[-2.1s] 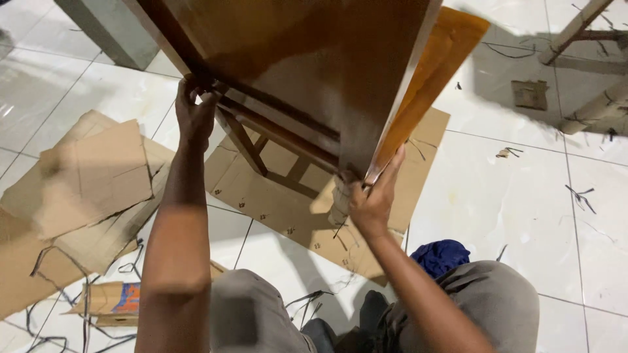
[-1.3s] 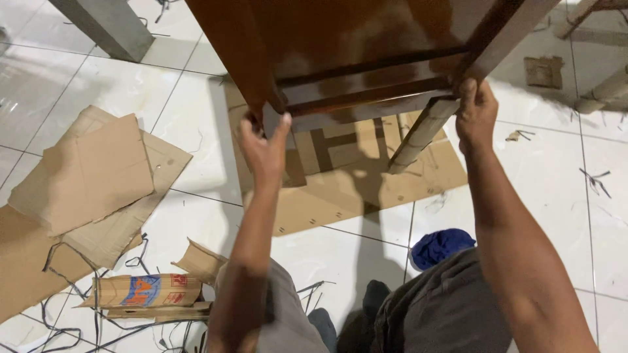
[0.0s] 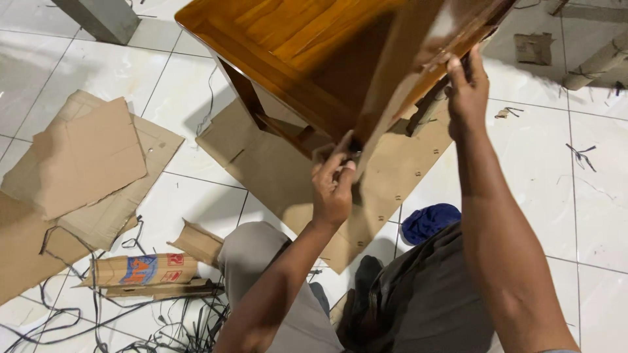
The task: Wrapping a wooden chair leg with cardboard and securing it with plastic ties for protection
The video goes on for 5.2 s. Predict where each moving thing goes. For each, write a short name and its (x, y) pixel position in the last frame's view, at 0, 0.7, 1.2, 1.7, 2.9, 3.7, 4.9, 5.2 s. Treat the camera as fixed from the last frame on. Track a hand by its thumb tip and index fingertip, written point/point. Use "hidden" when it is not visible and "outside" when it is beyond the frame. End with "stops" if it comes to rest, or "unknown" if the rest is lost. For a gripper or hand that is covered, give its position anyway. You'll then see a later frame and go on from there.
plain folded cardboard strip: (198, 243) (198, 243) (212, 243) (210, 243) (334, 208) (365, 163) (359, 156) (363, 154)
left hand: (350, 168)/(356, 155) (295, 181)/(305, 179) (262, 240)/(256, 228) (237, 246)/(231, 239) (313, 221)/(322, 211) (370, 169)/(348, 151) (375, 163)/(350, 142) (384, 160)/(358, 133)
right hand: (453, 62)/(472, 40) (373, 183)/(367, 188) (313, 240)/(314, 234) (311, 247)/(313, 241) (324, 222)/(339, 195) (355, 180)/(376, 151) (362, 165)/(368, 136) (360, 169)/(363, 156)

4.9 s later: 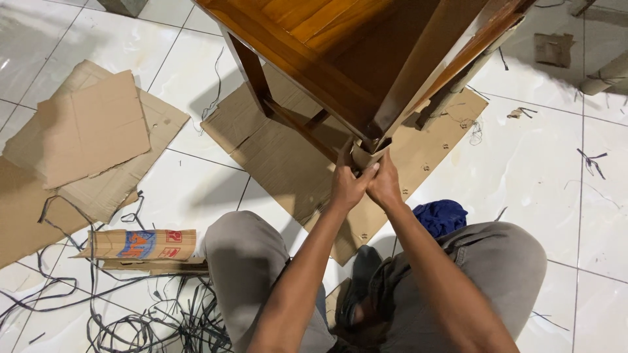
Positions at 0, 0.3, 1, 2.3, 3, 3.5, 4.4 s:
plain folded cardboard strip: (366, 159) (369, 156) (370, 157) (365, 168) (360, 175) (347, 166) (347, 166)
left hand: (381, 166)/(357, 143) (391, 163)/(365, 134) (389, 163)/(380, 153) (379, 187)/(355, 148) (364, 197)/(340, 165) (311, 212)/(308, 200) (253, 261)/(257, 254)
right hand: (367, 167)/(375, 138) (365, 171)/(368, 158) (362, 176)/(368, 163) (356, 192)/(383, 161) (358, 203)/(383, 179) (336, 228)/(337, 220) (282, 257)/(281, 250)

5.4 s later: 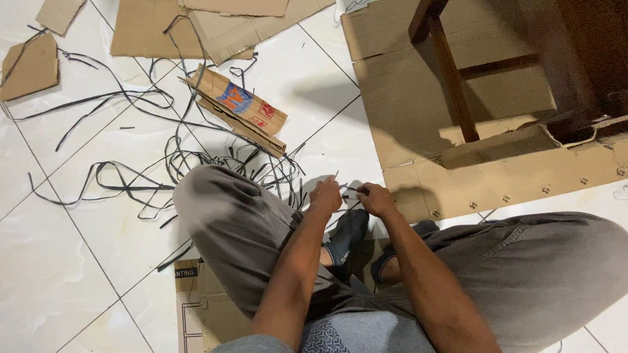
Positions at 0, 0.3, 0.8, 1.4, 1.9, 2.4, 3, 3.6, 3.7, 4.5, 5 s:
black plastic tie: hidden hidden (297, 189) (321, 136) (351, 150) (368, 176) (354, 158) (366, 129) (372, 125) (403, 117) (383, 162)
left hand: (337, 199)/(336, 189) (339, 211)/(337, 207) (308, 185)/(289, 190) (342, 143)/(342, 134) (361, 153)/(359, 137) (376, 193)/(375, 189) (342, 132)/(338, 129) (287, 121)/(278, 125) (284, 122)/(276, 126) (339, 134)/(333, 127) (389, 160)/(386, 154)
right hand: (359, 196)/(358, 191) (357, 197)/(357, 192) (357, 199)/(357, 193) (363, 197)/(362, 192) (369, 187)/(368, 185) (369, 163)/(366, 167) (354, 176)/(352, 179) (447, 137)/(439, 137) (458, 132)/(447, 131) (439, 129)/(437, 116) (383, 174)/(378, 161)

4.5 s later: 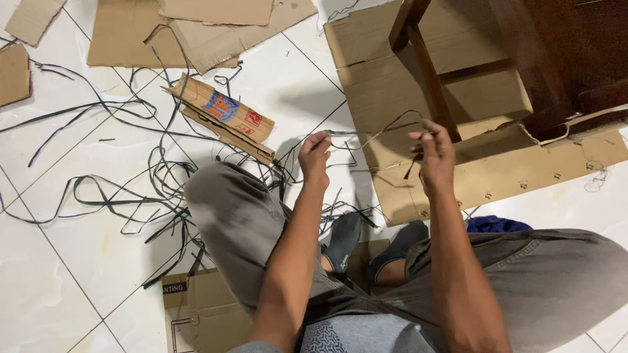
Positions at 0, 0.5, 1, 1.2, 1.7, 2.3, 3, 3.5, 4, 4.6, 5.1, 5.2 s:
black plastic tie: (392, 123) (374, 166) (433, 191) (436, 194) (449, 197) (449, 197) (449, 197) (449, 197) (449, 195) (474, 186) (547, 216) (601, 240)
black plastic tie: hidden (339, 169) (339, 169) (352, 165) (376, 155) (433, 156) (453, 196) (465, 181) (433, 189) (465, 178) (548, 210) (602, 232)
left hand: (330, 140)/(325, 134) (380, 165)/(377, 159) (337, 191)/(327, 179) (326, 189)/(322, 184) (350, 174)/(350, 169) (400, 161)/(392, 152) (401, 187)/(398, 194) (415, 182)/(411, 187) (407, 192)/(406, 196) (420, 195)/(420, 196) (472, 248)/(471, 244) (474, 251)/(474, 238)
right hand: (427, 134)/(424, 122) (374, 178)/(369, 166) (456, 200)/(457, 208) (464, 191)/(465, 186) (435, 196)/(441, 190) (401, 175)/(397, 169) (484, 183)/(489, 185) (465, 208)/(465, 209) (422, 223)/(424, 217) (455, 198)/(457, 201) (543, 229)/(539, 230) (618, 247)/(610, 250)

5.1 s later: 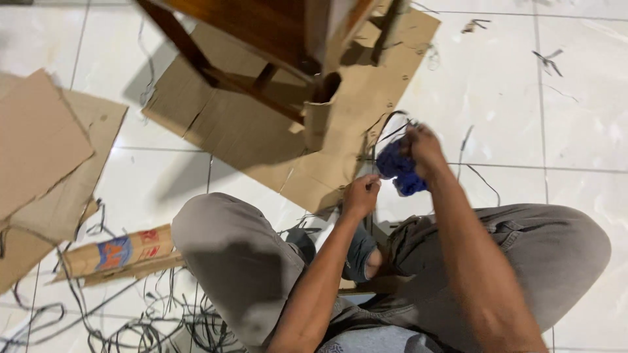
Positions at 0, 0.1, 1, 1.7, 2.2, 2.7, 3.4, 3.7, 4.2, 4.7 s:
crumpled blue cloth: (400, 167) (400, 167) (400, 167) (417, 165) (406, 185) stops
black plastic tie: (394, 126) (445, 107) (475, 155) (482, 174) stops
black plastic tie: (392, 120) (443, 100) (472, 139) (460, 157) stops
black plastic tie: hidden hidden hidden hidden hidden hidden (207, 252) (204, 248) (142, 246) (174, 218)
left hand: (378, 184)/(378, 179) (382, 185)/(376, 172) (373, 189)/(368, 180) (363, 191)/(358, 184) (335, 193)/(330, 187) (277, 204)/(273, 200) (226, 249)/(215, 252) (222, 245)/(208, 250) (152, 241)/(144, 237) (176, 225)/(178, 219)
right hand: (410, 128)/(409, 131) (465, 97)/(464, 102) (473, 182)/(481, 177) (402, 188)/(398, 161) (368, 187)/(372, 187) (293, 212)/(299, 211) (259, 239)/(264, 235) (263, 237)/(267, 232) (257, 222)/(259, 218) (197, 234)/(161, 204)

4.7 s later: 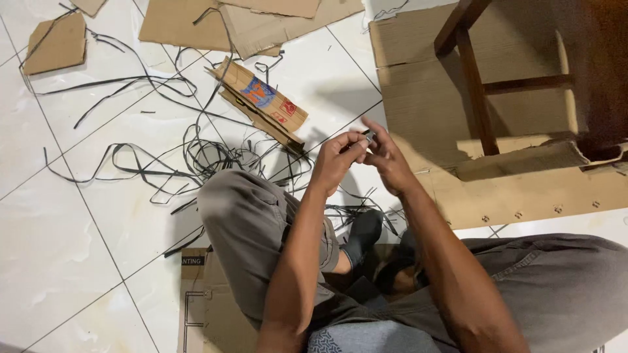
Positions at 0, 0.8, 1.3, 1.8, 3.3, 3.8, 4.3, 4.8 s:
black plastic tie: (368, 137) (513, 136) outside hidden hidden hidden hidden hidden
black plastic tie: hidden hidden hidden hidden hidden (313, 191) (353, 129) (372, 129)
left hand: (367, 143)/(368, 141) (423, 155)/(425, 160) (501, 224)/(501, 207) (508, 247)/(507, 241) (376, 187)/(375, 183) (333, 188)/(308, 180) (358, 147)/(355, 138) (370, 139)/(373, 131)
right hand: (363, 162)/(364, 118) outside outside unknown

